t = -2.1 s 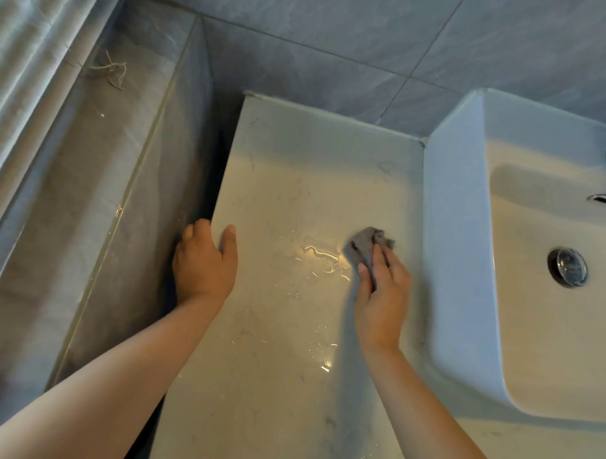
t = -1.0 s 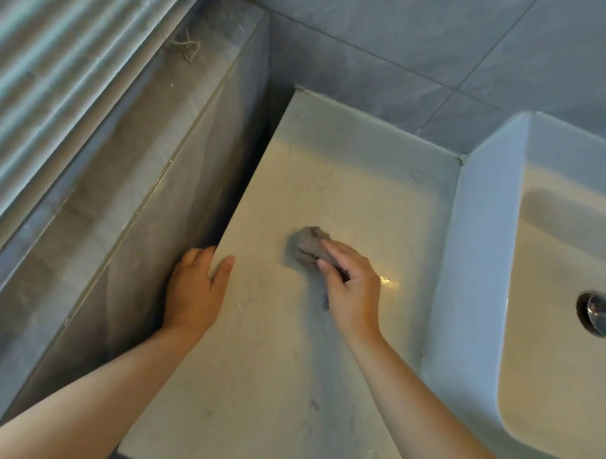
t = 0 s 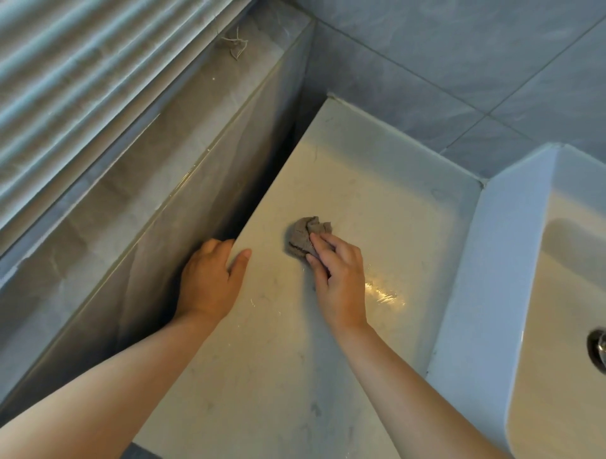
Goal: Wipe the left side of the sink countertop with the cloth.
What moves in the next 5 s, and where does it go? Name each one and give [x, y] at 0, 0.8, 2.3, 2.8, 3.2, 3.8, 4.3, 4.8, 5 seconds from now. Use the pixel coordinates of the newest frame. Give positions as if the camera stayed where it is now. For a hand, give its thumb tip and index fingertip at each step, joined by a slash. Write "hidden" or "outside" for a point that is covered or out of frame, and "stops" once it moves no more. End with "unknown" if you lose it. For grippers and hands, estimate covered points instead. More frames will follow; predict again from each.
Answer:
grey cleaning cloth: [310, 238] [294, 223] [267, 216] [230, 253] [291, 232] [280, 262] [323, 254] [299, 296] [284, 327]
left hand: [245, 250]/[238, 252] [213, 279]/[219, 286] [182, 319]/[183, 310] [182, 333]/[187, 329] [184, 332]/[188, 330] [184, 331]/[188, 328] [184, 331]/[187, 333] [183, 331]/[186, 339] [185, 333]/[186, 340]
right hand: [312, 256]/[313, 235] [299, 242]/[300, 220] [274, 225]/[273, 202] [236, 269]/[233, 249] [294, 243]/[291, 222] [285, 279]/[284, 260] [327, 264]/[329, 241] [305, 317]/[306, 294] [294, 343]/[295, 318]

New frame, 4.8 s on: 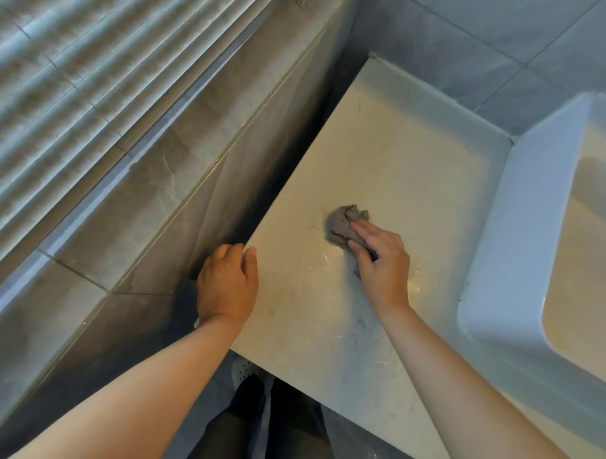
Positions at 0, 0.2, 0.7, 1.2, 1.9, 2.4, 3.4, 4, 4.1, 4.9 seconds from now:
grey cleaning cloth: [347, 226] [336, 248] [416, 219] [368, 265] [448, 257] [375, 281] [370, 280] [426, 295] [414, 293] [428, 309]
left hand: [248, 249]/[246, 261] [249, 251]/[246, 262] [249, 251]/[245, 266] [249, 251]/[244, 265] [249, 250]/[245, 266] [249, 250]/[244, 265] [248, 249]/[244, 265] [249, 250]/[244, 265] [249, 250]/[244, 264] [261, 295]/[232, 257]
right hand: [352, 245]/[354, 225] [344, 263]/[347, 239] [417, 228]/[425, 209] [371, 282]/[375, 261] [444, 268]/[459, 260] [379, 296]/[390, 275] [374, 292]/[384, 272] [421, 311]/[436, 296] [409, 308]/[422, 292] [427, 322]/[438, 305]

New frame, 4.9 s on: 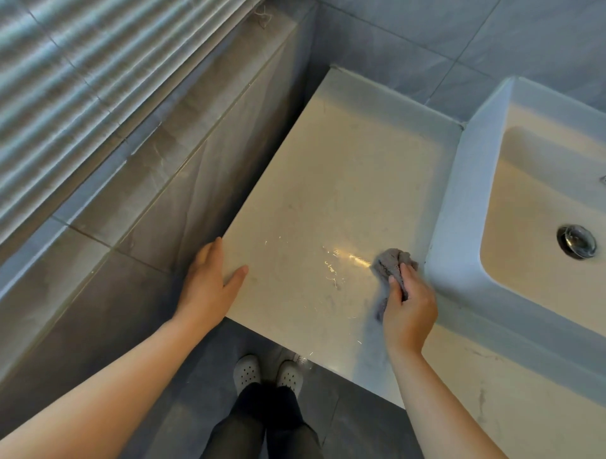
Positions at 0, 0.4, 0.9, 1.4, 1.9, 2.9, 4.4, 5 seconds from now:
grey cleaning cloth: [394, 269] [372, 271] [389, 310] [372, 304] [367, 329] [381, 297] [333, 238] [298, 263]
left hand: [244, 263]/[218, 234] [248, 272]/[217, 236] [247, 278]/[218, 238] [247, 278]/[219, 238] [247, 278]/[220, 238] [248, 278]/[221, 238] [247, 277]/[219, 238] [223, 263]/[211, 238]
right hand: [394, 280]/[403, 264] [368, 285]/[377, 270] [390, 319]/[405, 302] [362, 316]/[379, 304] [363, 341]/[382, 324] [379, 304]/[394, 287] [326, 249]/[340, 235] [300, 258]/[307, 242]

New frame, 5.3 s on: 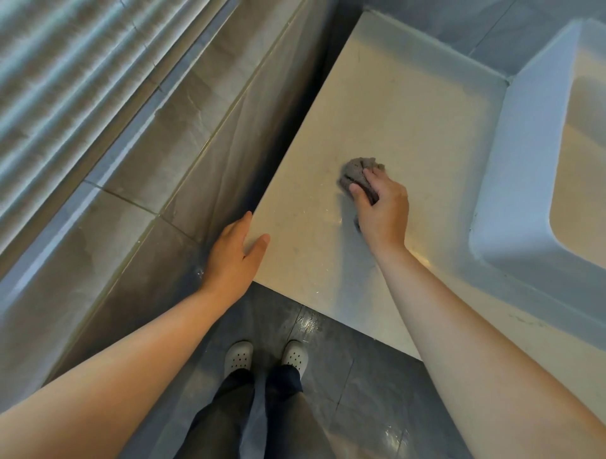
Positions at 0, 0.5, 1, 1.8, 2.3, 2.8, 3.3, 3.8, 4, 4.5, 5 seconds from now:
grey cleaning cloth: [361, 177] [308, 225] [326, 156] [279, 154] [242, 223] [242, 294] [360, 270] [389, 240] [375, 240] [396, 214] [320, 280]
left hand: [263, 233]/[249, 209] [249, 242]/[248, 225] [244, 249]/[246, 232] [222, 275]/[222, 260] [204, 304]/[207, 290] [191, 320]/[197, 305] [228, 286]/[234, 270] [275, 269]/[279, 252] [278, 266]/[282, 250] [270, 270]/[273, 250] [247, 276]/[247, 241]
right hand: [353, 188]/[364, 172] [309, 243]/[309, 224] [327, 166]/[326, 150] [280, 164]/[281, 146] [250, 238]/[246, 221] [248, 298]/[237, 283] [357, 243]/[349, 238] [395, 246]/[414, 228] [369, 250]/[390, 227] [393, 217]/[404, 199] [321, 289]/[330, 265]

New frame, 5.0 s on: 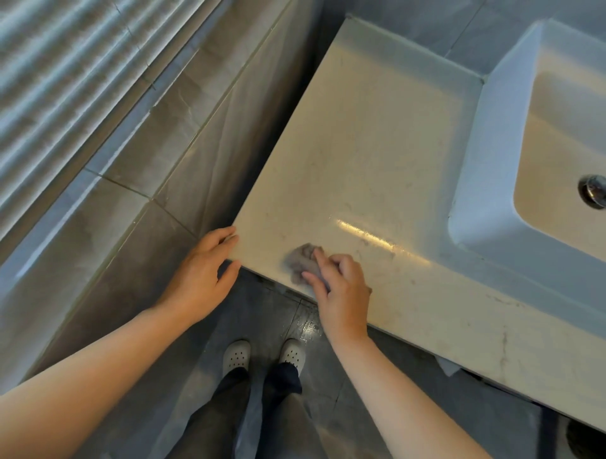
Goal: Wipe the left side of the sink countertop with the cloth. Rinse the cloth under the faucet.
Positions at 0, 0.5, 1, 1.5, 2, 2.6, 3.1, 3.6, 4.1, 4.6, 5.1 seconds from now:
grey cleaning cloth: [306, 264] [336, 196] [316, 270] [350, 240] [407, 301] [444, 286] [467, 272] [301, 216] [299, 291] [583, 349] outside
left hand: [237, 260]/[236, 229] [235, 263]/[236, 230] [234, 263]/[237, 230] [244, 268]/[236, 231] [243, 272]/[237, 231] [245, 273]/[238, 233] [247, 272]/[238, 234] [213, 287]/[210, 254] [182, 307]/[184, 276] [502, 254]/[485, 225] outside
right hand: [307, 272]/[315, 250] [335, 198]/[347, 183] [311, 274]/[323, 250] [349, 245]/[364, 229] [411, 301]/[425, 297] [459, 272]/[452, 276] [443, 271]/[466, 265] [289, 238]/[291, 216] [304, 262]/[295, 245] outside/[591, 288] outside

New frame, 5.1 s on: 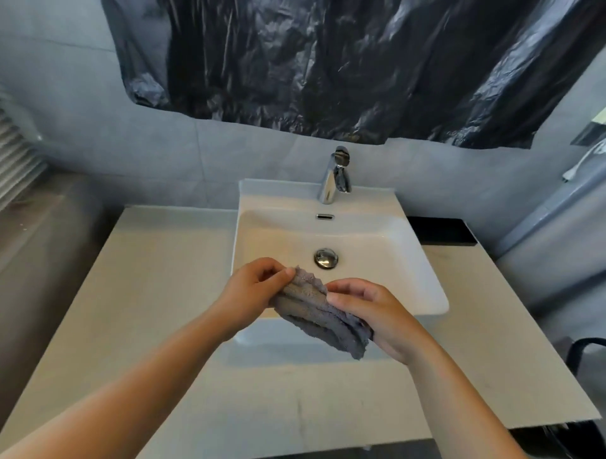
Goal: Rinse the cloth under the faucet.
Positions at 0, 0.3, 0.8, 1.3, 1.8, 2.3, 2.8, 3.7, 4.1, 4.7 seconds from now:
grey cleaning cloth: [320, 313] [315, 272] [300, 232] [316, 224] [316, 228] [334, 235] [337, 230] [337, 235] [335, 227] [336, 236]
left hand: [292, 268]/[290, 283] [307, 230]/[304, 238] [300, 206]/[300, 210] [312, 200]/[310, 203] [312, 207]/[311, 209] [334, 205]/[333, 209] [326, 214]/[325, 215] [339, 219]/[342, 222] [299, 205]/[304, 213] [323, 220]/[307, 235]
right hand: [327, 297]/[323, 291] [344, 258]/[341, 253] [355, 196]/[351, 196] [336, 164]/[343, 173] [354, 153]/[351, 169] [340, 226]/[335, 224] [350, 208]/[349, 214] [343, 220]/[342, 217] [369, 216]/[364, 208] [360, 216]/[355, 224]

